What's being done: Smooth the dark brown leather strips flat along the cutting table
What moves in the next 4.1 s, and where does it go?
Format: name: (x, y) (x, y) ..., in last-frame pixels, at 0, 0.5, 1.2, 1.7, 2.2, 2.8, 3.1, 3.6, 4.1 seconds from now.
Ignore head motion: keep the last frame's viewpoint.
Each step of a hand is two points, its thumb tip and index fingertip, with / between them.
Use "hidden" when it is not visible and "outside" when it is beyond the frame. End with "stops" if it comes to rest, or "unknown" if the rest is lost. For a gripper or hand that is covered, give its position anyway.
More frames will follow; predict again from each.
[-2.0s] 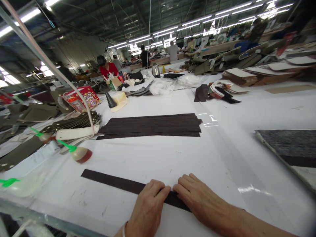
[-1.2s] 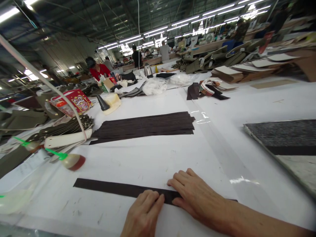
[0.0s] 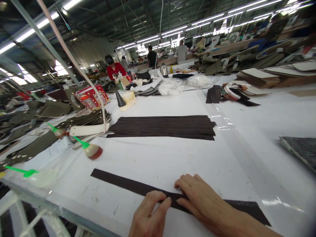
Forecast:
long dark brown leather strip: (172, 199) (173, 197) (171, 196) (169, 197) (165, 198) (168, 200) (168, 199) (175, 200) (179, 203)
left hand: (162, 205)/(171, 199) (154, 200)/(168, 189) (158, 201)/(178, 192) (163, 200)/(178, 193) (170, 200)/(188, 197) (186, 209)/(200, 202) (200, 214)/(202, 205) (202, 211)/(214, 208) (204, 211)/(236, 210)
right hand: (181, 196)/(177, 193) (188, 200)/(187, 205) (200, 206)/(193, 202) (210, 208)/(204, 206) (232, 215)/(223, 213) (252, 219)/(251, 228) (260, 227)/(247, 223) outside/(266, 231) outside

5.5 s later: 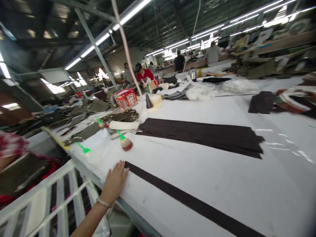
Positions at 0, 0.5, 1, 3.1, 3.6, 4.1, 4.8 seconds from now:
long dark brown leather strip: (185, 199) (174, 193) (184, 139) (180, 140) (177, 139) stops
left hand: (126, 172)/(125, 164) (133, 165)/(134, 166) (155, 125)/(153, 124) (162, 137)/(160, 130) unknown

